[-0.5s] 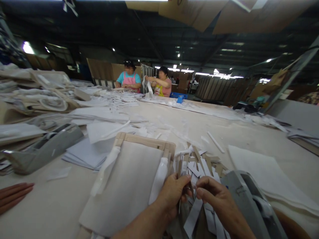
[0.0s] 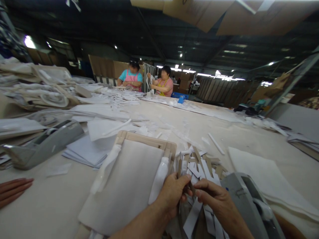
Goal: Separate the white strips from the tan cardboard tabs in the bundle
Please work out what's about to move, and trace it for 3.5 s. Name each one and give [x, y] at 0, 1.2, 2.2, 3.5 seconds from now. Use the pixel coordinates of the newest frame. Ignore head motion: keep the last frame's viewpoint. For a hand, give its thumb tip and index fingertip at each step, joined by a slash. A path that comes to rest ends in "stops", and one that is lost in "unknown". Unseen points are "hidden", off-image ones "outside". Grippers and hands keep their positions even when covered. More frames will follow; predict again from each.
bundle of tan cardboard strips: [188, 190] [190, 186] [195, 180] [195, 189]
left hand: [191, 175]/[190, 179] [192, 175]/[192, 178] [201, 184]/[202, 184] [203, 181]/[202, 188]
right hand: [196, 191]/[194, 190] [198, 184]/[196, 189] [215, 177]/[215, 170] [219, 175]/[217, 168]

